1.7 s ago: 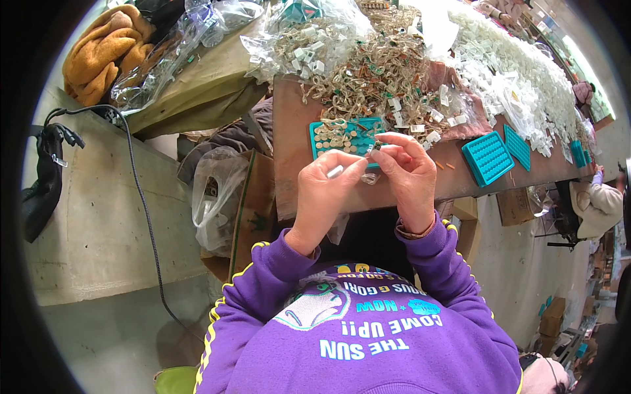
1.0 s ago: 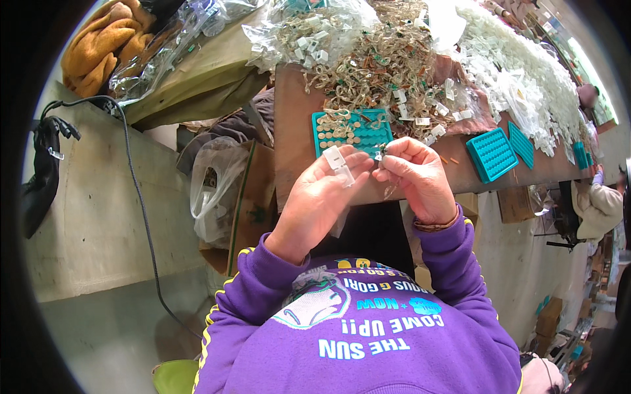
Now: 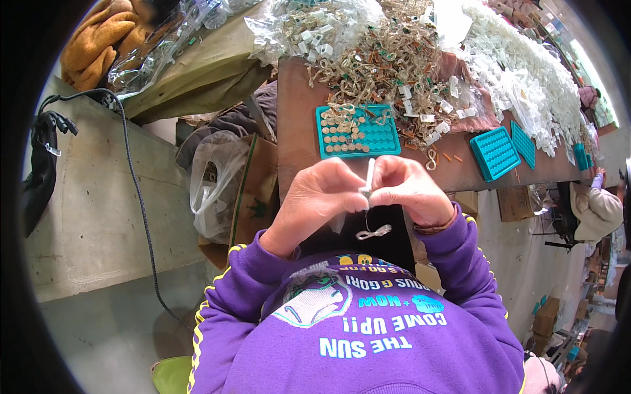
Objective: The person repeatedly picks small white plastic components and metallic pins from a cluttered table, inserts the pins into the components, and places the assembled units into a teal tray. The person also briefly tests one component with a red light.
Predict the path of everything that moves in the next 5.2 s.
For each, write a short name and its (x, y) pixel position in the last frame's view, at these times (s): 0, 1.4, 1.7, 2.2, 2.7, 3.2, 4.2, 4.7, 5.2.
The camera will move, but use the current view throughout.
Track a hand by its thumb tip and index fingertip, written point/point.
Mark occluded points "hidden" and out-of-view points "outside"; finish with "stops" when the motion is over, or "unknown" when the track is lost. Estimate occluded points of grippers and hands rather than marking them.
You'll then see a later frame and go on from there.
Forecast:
white hinged plastic battery case: (368, 181) (322, 156) (325, 144) (338, 144) (343, 145) (344, 146) (337, 143) (344, 147) (335, 144)
coiled light wire with small circuit board: (374, 232) (351, 189) (349, 189) (345, 190) (346, 190) (345, 194) hidden hidden (337, 192)
small silver button cell: hidden hidden hidden (361, 137) (342, 152) (344, 153) (338, 151) hidden hidden
left hand: (365, 199)/(356, 185) (313, 163)/(320, 161) (314, 152)/(318, 148) (324, 150)/(331, 147) (334, 154)/(335, 150) (331, 153)/(335, 150) (323, 149)/(328, 147) (335, 156)/(335, 152) (324, 152)/(328, 149)
right hand: (371, 196)/(373, 191) (370, 169)/(370, 163) (367, 150)/(374, 145) (369, 136)/(370, 131) (351, 159)/(350, 148) (356, 153)/(349, 143) (369, 120)/(370, 115) (352, 155)/(353, 148) (347, 164)/(338, 149)

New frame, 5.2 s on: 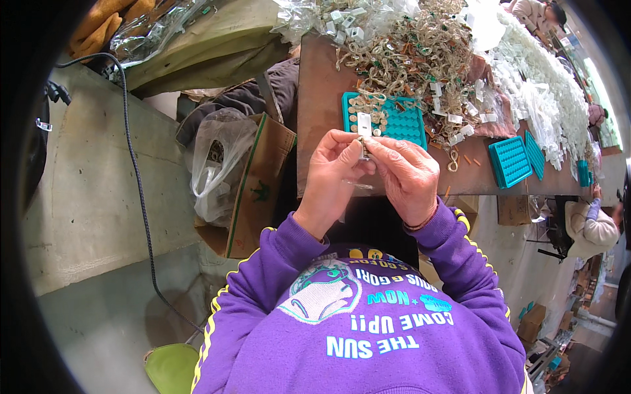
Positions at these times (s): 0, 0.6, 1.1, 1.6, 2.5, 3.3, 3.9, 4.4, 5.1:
white hinged plastic battery case: (364, 134) (385, 165) (383, 166) (386, 167) (393, 174) (345, 137) (353, 149) (357, 147) (367, 148)
coiled light wire with small circuit board: (361, 185) (376, 209) (374, 211) (379, 207) (392, 206) (346, 167) (353, 171) (359, 176) (360, 179)
left hand: (352, 141)/(354, 139) (370, 154)/(380, 147) (364, 153)/(378, 147) (371, 161)/(393, 157) (387, 174)/(395, 168) (327, 132)/(342, 126) (334, 143)/(344, 135) (340, 143)/(351, 132) (350, 141)/(359, 133)
right hand: (374, 157)/(369, 141) (393, 161)/(399, 157) (390, 169)/(391, 154) (389, 184)/(391, 164) (396, 183)/(403, 178) (509, 124)/(510, 119) (505, 116)/(504, 116) (481, 114)/(475, 108) (384, 143)/(373, 129)

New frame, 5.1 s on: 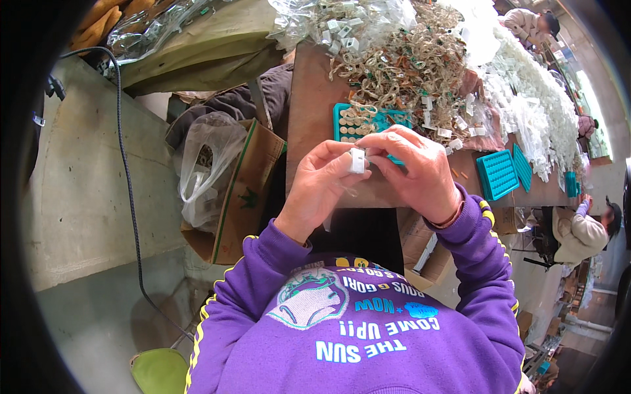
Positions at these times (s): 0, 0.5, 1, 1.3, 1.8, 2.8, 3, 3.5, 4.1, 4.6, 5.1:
left hand: (340, 153)/(350, 145) (351, 159)/(360, 149) (350, 157)/(363, 150) (350, 156)/(363, 153) (350, 155)/(365, 149) (352, 154)/(364, 151) (355, 156)/(365, 151) (355, 156)/(365, 152) (349, 156)/(362, 155) (370, 83)/(389, 41) (411, 104)/(419, 103)
right hand: (374, 156)/(364, 142) (368, 169)/(366, 149) (382, 160)/(374, 148) (380, 161)/(373, 150) (382, 161)/(370, 152) (379, 161)/(383, 155) (379, 163)/(381, 160) (380, 163)/(383, 159) (374, 167)/(375, 163) (407, 184)/(411, 179) (419, 197)/(420, 195)

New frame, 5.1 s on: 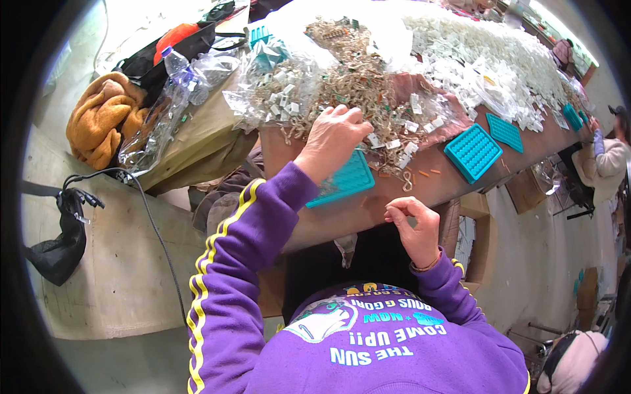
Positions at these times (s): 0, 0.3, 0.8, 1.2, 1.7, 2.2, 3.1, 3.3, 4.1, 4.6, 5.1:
white hinged plastic battery case: hidden hidden (310, 106) (299, 191) (322, 211) (296, 209) (305, 211) (306, 211) (314, 212) stops
coiled light wire with small circuit board: hidden hidden hidden (405, 174) (407, 159) (354, 196) (365, 242) (369, 235) (359, 239) (355, 247) (351, 250)
left hand: (355, 135)/(362, 130) (362, 132)/(365, 126) (315, 114)/(316, 110) (295, 192)/(304, 179) (335, 206)/(341, 197) (313, 198)/(318, 184) (322, 208)/(330, 194) (321, 207)/(329, 195) (321, 220)/(326, 202) (324, 226)/(316, 218) (319, 224)/(315, 216)
right hand: (391, 210)/(391, 208) (403, 209)/(403, 207) (395, 174)/(398, 162) (403, 181)/(408, 167) (409, 158)/(413, 151) (367, 198)/(366, 192) (342, 219)/(342, 227) (344, 220)/(347, 225) (345, 215)/(339, 210) (341, 212)/(334, 211) (341, 215)/(335, 219)

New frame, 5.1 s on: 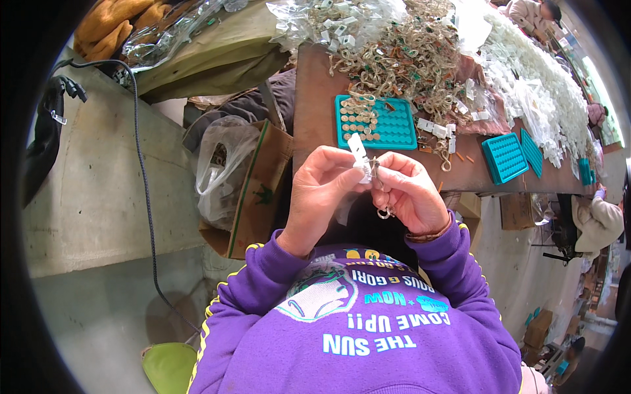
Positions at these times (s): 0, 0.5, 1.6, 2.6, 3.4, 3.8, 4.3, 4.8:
white hinged plastic battery case: (360, 157) (369, 168) (358, 162) (356, 157) (343, 125) (346, 125) (356, 128) (359, 130)
coiled light wire with small circuit board: (385, 211) (370, 221) hidden (366, 205) (348, 180) stops
small silver button cell: hidden hidden hidden hidden hidden (372, 121) (355, 134) (355, 134)
left hand: (357, 170)/(352, 161) (368, 181)/(362, 170) (362, 176)/(352, 171) (344, 159)/(351, 162) (328, 129)/(337, 126) (330, 128)/(340, 127) (344, 133)/(347, 131) (345, 134)/(349, 132)
right hand: (385, 169)/(374, 171) (379, 188)/(375, 185) (377, 194)/(376, 193) (363, 186)/(365, 184) (388, 128)/(391, 122) (380, 122)/(379, 119) (369, 138)/(367, 128) (368, 135)/(362, 125)

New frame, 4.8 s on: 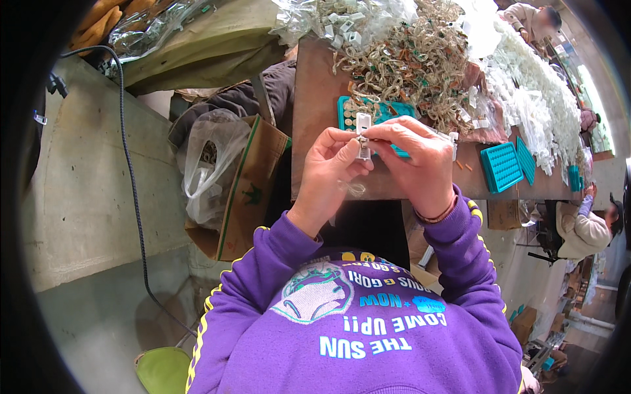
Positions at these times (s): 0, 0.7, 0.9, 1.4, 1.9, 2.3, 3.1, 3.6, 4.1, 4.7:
white hinged plastic battery case: (364, 136) (355, 131) (357, 133) (365, 139) (355, 133) (379, 155) (375, 169) (381, 172) (379, 167) (344, 136)
coiled light wire with small circuit board: (355, 189) (354, 186) (353, 189) (353, 192) (353, 189) (365, 212) (368, 198) (374, 202) (361, 181) (346, 158)
small silver button cell: (363, 142) (356, 141) (358, 143) (365, 150) (371, 158) (377, 164) hidden hidden hidden hidden
left hand: (349, 139)/(353, 137) (339, 133)/(346, 132) (342, 135)/(347, 133) (353, 142)/(355, 141) (344, 138)/(348, 135) (361, 152)/(374, 147) (357, 154)/(376, 150) (372, 175)/(378, 164) (359, 162)/(375, 155) (329, 134)/(340, 124)
right hand: (376, 144)/(371, 133) (383, 138)/(386, 133) (382, 135)/(385, 129) (373, 147)/(374, 139) (368, 155)/(363, 135) (381, 150)/(384, 139) (375, 179)/(372, 156) (380, 183)/(380, 163) (377, 176)/(378, 157) (501, 136)/(502, 132)

